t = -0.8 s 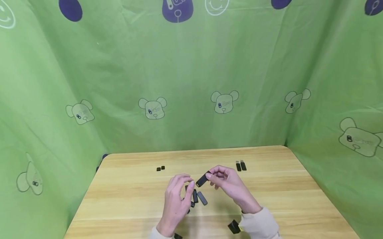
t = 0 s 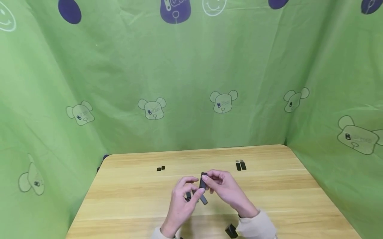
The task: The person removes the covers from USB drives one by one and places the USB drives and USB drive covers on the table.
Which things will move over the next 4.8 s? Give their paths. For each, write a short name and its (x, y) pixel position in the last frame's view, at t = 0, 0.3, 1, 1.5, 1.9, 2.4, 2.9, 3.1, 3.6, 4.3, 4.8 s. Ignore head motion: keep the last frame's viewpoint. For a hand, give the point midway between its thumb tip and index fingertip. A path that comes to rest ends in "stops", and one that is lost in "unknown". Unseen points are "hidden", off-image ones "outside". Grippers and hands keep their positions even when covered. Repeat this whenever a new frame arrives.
black USB drive: (203, 183) (204, 183) (201, 193) (201, 194) (198, 193) (204, 193) (215, 189) (220, 177) (227, 157) (232, 157) (232, 166)
black USB drive cover: (204, 175) (204, 174) (200, 183) (199, 184) (195, 183) (201, 183) (179, 158) (179, 161) (178, 165) (178, 169) (179, 173)
left hand: (212, 189) (212, 186) (209, 182) (209, 182) (205, 181) (210, 180) (187, 157) (188, 159) (188, 163) (188, 169) (189, 171)
right hand: (211, 178) (211, 180) (208, 189) (208, 192) (205, 191) (211, 192) (222, 187) (227, 174) (234, 154) (241, 159) (241, 166)

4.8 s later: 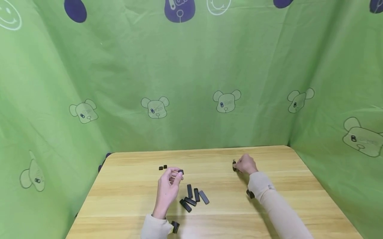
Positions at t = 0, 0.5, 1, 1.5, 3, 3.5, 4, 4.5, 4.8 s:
black USB drive cover: (181, 172) (183, 172) (182, 171) (179, 173) (172, 159) (171, 162) stops
left hand: (191, 171) (193, 171) (192, 171) (189, 172) (181, 158) (180, 162) stops
right hand: (243, 167) (246, 166) (241, 169) (242, 170) (227, 171) (221, 190) (220, 197) (224, 195) (225, 194)

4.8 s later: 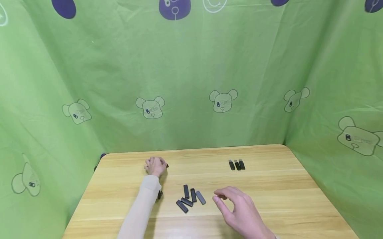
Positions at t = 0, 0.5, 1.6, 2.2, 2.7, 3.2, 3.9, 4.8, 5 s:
gray USB drive: (200, 197) (200, 197) (200, 197) (200, 197) (200, 196) (201, 196) (202, 176) (195, 180) (194, 182)
left hand: (175, 163) (172, 155) (172, 174) (172, 178) (172, 180) (173, 181) (183, 175) (202, 173) (203, 174)
right hand: (223, 195) (225, 188) (215, 185) (210, 195) (212, 198) (212, 199) (212, 179) (204, 184) (202, 186)

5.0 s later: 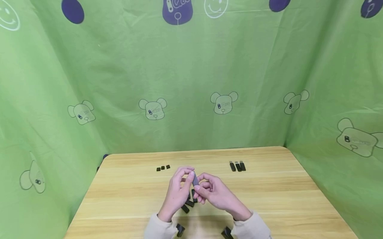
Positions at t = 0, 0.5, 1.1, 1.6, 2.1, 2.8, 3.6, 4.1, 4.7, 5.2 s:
gray USB drive: (195, 180) (193, 179) (195, 175) (197, 176) (195, 177) (196, 175) (195, 185) (196, 187) (205, 183) (222, 154)
gray USB drive cover: hidden hidden (202, 174) (202, 169) (195, 168) (195, 168) (192, 178) (192, 178) (171, 166) (173, 172)
left hand: (204, 174) (201, 171) (202, 176) (206, 181) (208, 183) (206, 178) (202, 177) (203, 178) (179, 165) (183, 170)
right hand: (203, 186) (202, 184) (210, 176) (210, 171) (204, 174) (204, 176) (203, 186) (205, 187) (214, 183) (231, 155)

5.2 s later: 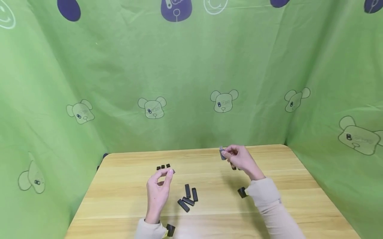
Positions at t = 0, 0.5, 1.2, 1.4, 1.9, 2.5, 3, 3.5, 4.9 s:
gray USB drive: (223, 153) (224, 156) (225, 165) stops
gray USB drive cover: (174, 171) (175, 178) (175, 178) (175, 177) (175, 177) (174, 175) (171, 167) (174, 161) (174, 165)
left hand: (183, 170) (184, 174) (186, 176) (186, 177) (185, 176) (184, 175) (182, 166) (185, 160) (185, 162)
right hand: (231, 153) (232, 155) (234, 165) (235, 164) (235, 164) (236, 164) (236, 155) (233, 159) (228, 194)

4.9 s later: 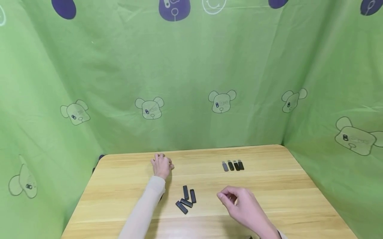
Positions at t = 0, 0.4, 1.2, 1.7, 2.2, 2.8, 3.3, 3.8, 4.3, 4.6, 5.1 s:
black USB drive with cover: (193, 196) (193, 196) (193, 196) (193, 196) (193, 196) (193, 196) (194, 196) (194, 196) (193, 195) (193, 193) (195, 173)
left hand: (182, 163) (177, 153) (172, 185) (177, 191) (177, 194) (178, 195) (178, 195) (179, 197) (181, 198) (182, 196) (184, 191)
right hand: (227, 196) (231, 190) (225, 189) (220, 180) (211, 176) (207, 185) (203, 191) (206, 192) (204, 192) (203, 191) (204, 172)

